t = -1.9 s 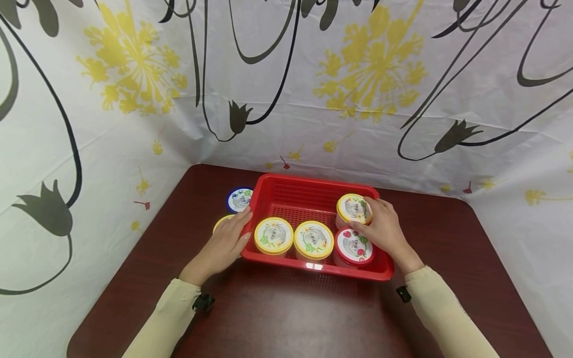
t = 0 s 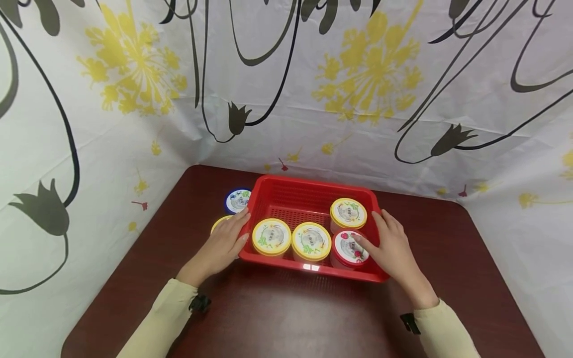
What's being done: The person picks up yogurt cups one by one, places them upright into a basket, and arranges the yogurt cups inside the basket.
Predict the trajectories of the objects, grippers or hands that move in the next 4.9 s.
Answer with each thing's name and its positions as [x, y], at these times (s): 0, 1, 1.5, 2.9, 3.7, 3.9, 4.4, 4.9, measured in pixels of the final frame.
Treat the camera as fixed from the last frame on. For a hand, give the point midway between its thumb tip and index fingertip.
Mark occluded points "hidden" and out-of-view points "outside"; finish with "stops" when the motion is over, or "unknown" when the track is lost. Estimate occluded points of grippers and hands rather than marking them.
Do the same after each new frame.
yogurt cup with yellow lid: [223, 228] [223, 228] [227, 232] [222, 199] [249, 184] [253, 184] [271, 181] [279, 183]
left hand: [256, 227] [239, 233] [234, 233] [227, 197] [256, 182] [260, 181] [280, 179] [288, 180]
right hand: [370, 227] [368, 244] unknown

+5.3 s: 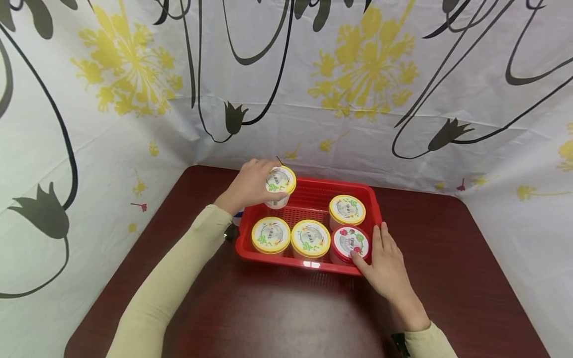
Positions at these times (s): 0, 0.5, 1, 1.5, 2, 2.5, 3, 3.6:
yogurt cup with yellow lid: [278, 185] [280, 190] [279, 194] [277, 200] stops
left hand: [289, 181] [291, 187] [290, 192] [287, 199] [287, 202] [288, 202] [289, 203] [285, 196]

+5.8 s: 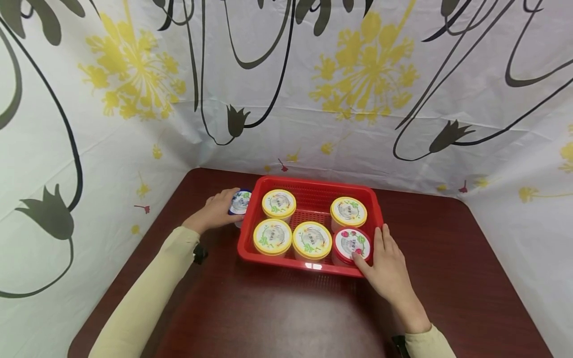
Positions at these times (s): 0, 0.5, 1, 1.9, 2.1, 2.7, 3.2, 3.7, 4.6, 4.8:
yogurt cup with blue lid: [241, 205] [240, 205] [238, 204] [225, 202] [222, 196] [224, 187] [231, 183] [236, 182] [260, 178] [264, 179]
left hand: [247, 204] [247, 204] [244, 203] [229, 197] [225, 191] [226, 181] [234, 178] [238, 176] [265, 173] [270, 175]

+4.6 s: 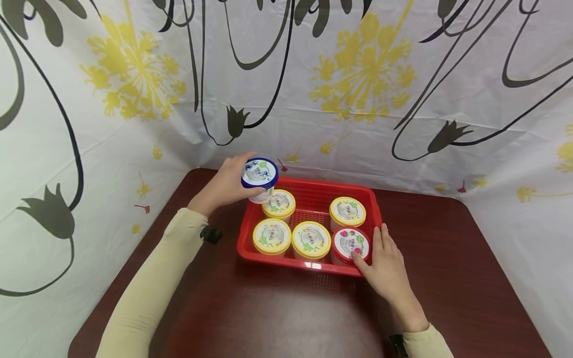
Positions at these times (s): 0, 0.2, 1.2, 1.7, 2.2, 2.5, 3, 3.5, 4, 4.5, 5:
yogurt cup with blue lid: [260, 178] [263, 179] [297, 185] [310, 189] [315, 194] [316, 197] [315, 205] stops
left hand: [265, 173] [269, 174] [304, 181] [317, 184] [321, 190] [323, 195] [322, 203] stops

